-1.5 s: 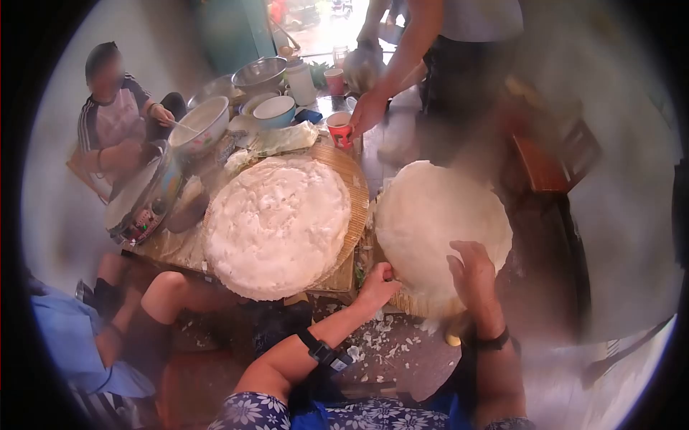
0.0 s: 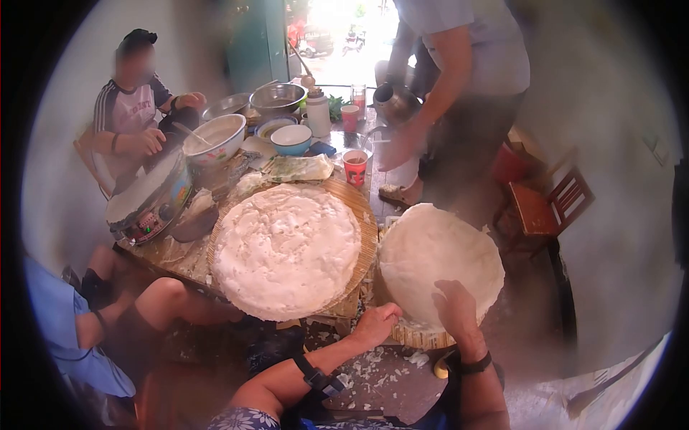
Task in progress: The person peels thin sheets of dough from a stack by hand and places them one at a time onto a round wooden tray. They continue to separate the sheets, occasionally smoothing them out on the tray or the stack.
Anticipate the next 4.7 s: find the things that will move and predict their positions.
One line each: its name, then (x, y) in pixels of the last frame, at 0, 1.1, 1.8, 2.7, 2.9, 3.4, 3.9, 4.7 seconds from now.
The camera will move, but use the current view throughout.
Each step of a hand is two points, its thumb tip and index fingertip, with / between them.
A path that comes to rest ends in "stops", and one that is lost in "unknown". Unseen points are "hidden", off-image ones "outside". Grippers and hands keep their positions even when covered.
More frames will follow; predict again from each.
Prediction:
left hand: (392, 316)/(399, 313) (392, 324)/(398, 318) (403, 314)/(402, 311) (404, 309)/(399, 297) (400, 306)/(398, 293) (387, 328)/(399, 327) (385, 351)/(394, 347) (366, 340)/(373, 338)
right hand: (437, 296)/(440, 285) (410, 242)/(418, 207) (368, 273)/(363, 259) (361, 295)/(358, 287) (359, 294)/(357, 286) (377, 249)/(375, 241) (364, 187)/(372, 167) (342, 170)/(348, 158)

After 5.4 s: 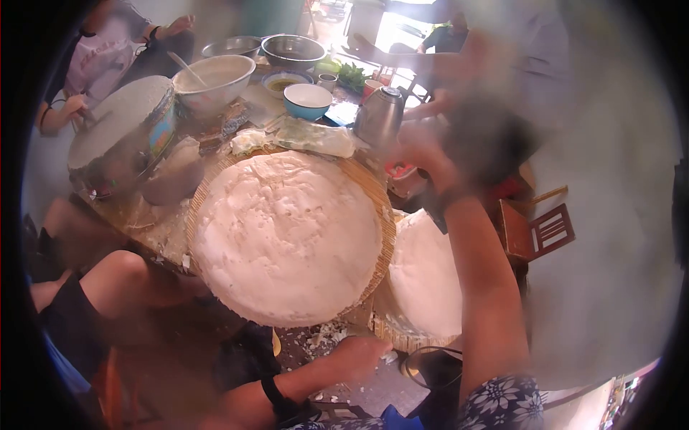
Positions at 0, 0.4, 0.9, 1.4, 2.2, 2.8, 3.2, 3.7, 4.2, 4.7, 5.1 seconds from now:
red paper cup: (401, 169) (421, 259) (398, 376) (508, 365) (436, 420) outside outside outside outside hidden hidden
left hand: (381, 353)/(383, 351) (379, 355)/(397, 350) (353, 341)/(375, 319) (383, 336)/(392, 312) (448, 395)/(447, 372) (466, 398)/(458, 375) (461, 394)/(455, 372) (454, 404)/(450, 376) (426, 395)/(433, 379) (318, 337)/(323, 321) (363, 291)/(363, 263)
right hand: (398, 155)/(403, 139) (429, 245)/(433, 212) (403, 374)/(405, 353) (504, 371)/(517, 353) outside outside outside outside outside (498, 362)/(498, 355) (460, 328)/(462, 317)

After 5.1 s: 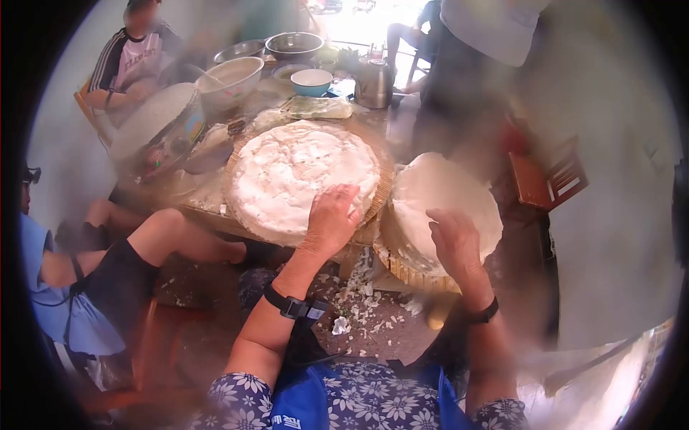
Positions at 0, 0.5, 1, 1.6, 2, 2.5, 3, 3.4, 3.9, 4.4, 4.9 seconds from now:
thin round dough sheet: (446, 210) (446, 210) (446, 210) (446, 210) (448, 213) (451, 213) (457, 207) (431, 175) (312, 165) (299, 181) (302, 181)
left hand: (357, 209)/(354, 188) (400, 232)/(405, 215) (405, 237)/(396, 223) (406, 228)/(406, 220) (422, 224)/(422, 221) (423, 228)/(418, 218) (426, 231)/(427, 209) (386, 213)/(387, 185) (250, 187)/(248, 175) (228, 192)/(224, 183) (243, 197)/(236, 185)
right hand: (438, 226)/(435, 214) (501, 230)/(500, 226) (496, 242)/(498, 240) (493, 241)/(497, 239) (503, 236)/(503, 234) (500, 232)/(498, 228) (505, 232)/(506, 228) (493, 207)/(493, 198) (379, 160)/(379, 152) (363, 173)/(360, 163) (370, 182)/(370, 176)

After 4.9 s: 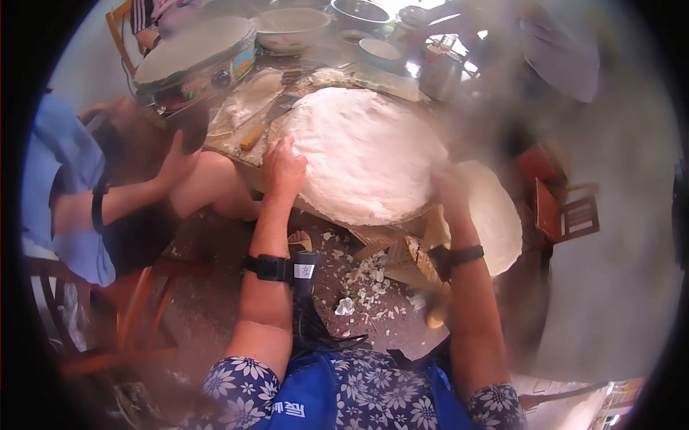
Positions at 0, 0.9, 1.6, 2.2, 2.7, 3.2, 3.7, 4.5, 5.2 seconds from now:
thin round dough sheet: (482, 218) (482, 218) (482, 218) (481, 221) (484, 220) (495, 218) (485, 177) (365, 150) (364, 152)
left hand: (297, 155)/(290, 139) (449, 213)/(457, 199) (455, 242)/(446, 223) (453, 236)/(448, 223) (459, 230)/(456, 225) (479, 232)/(478, 221) (455, 195)/(458, 181) (297, 145)/(281, 134) (296, 155)/(288, 134)
right hand: (435, 174)/(435, 168) (511, 265)/(509, 262) (516, 263)/(514, 262) (518, 257)/(518, 257) (524, 251)/(519, 248) (528, 257)/(527, 249) (524, 230)/(523, 217) (439, 163)/(437, 154) (442, 178)/(449, 165)

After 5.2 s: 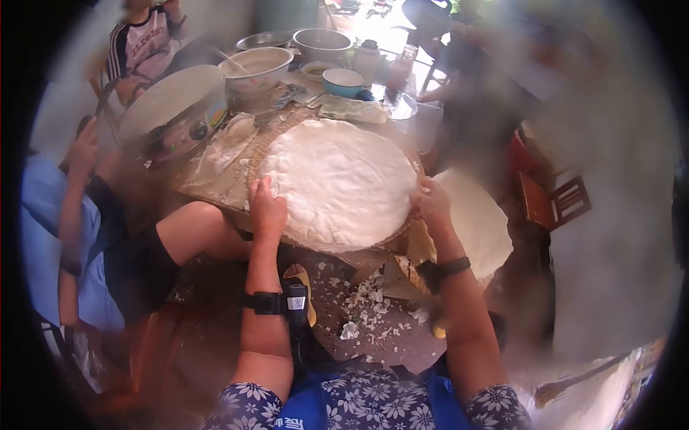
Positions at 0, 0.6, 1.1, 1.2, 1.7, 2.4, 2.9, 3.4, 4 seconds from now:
left hand: (276, 196)/(267, 177) (284, 196)/(271, 179) (287, 186)/(278, 169) (302, 182)/(297, 165) (450, 269)/(460, 263) (435, 251)/(421, 236) (434, 248)/(426, 238) (433, 244)/(427, 235) (431, 236)/(429, 230)
right hand: (413, 195)/(420, 181) (417, 197)/(418, 183) (428, 200)/(429, 191) (441, 207)/(441, 199) (498, 240)/(497, 237) (510, 255)/(508, 251) (506, 258)/(505, 254) stops

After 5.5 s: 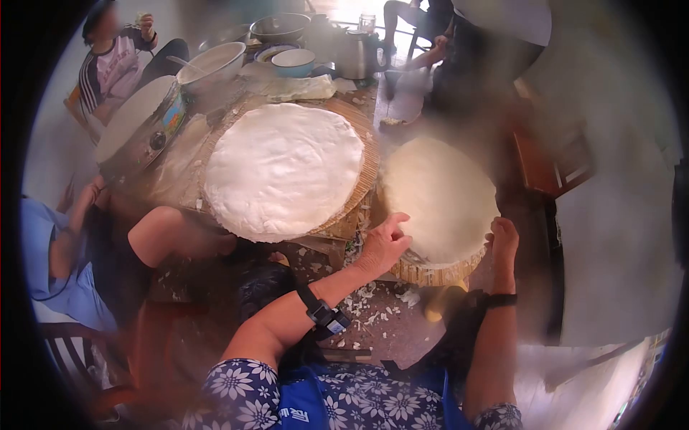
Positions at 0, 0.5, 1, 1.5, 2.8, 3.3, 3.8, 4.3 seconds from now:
thin round dough sheet: (283, 171) (283, 171) (280, 170) (282, 154) (459, 189) (444, 202) stops
left hand: (407, 239)/(405, 220) (217, 167)/(208, 153) (200, 197)/(192, 187) (189, 201)/(183, 194) (409, 217)/(409, 204) (398, 219)/(398, 221) (396, 220)/(381, 200) (406, 224)/(388, 196)
right hand: (495, 223)/(493, 219) (358, 187)/(355, 183) (352, 175)/(351, 175) (339, 146)/(334, 136) (514, 227)/(512, 210) (494, 229)/(494, 225) (492, 228)/(503, 220) (492, 230)/(492, 232)

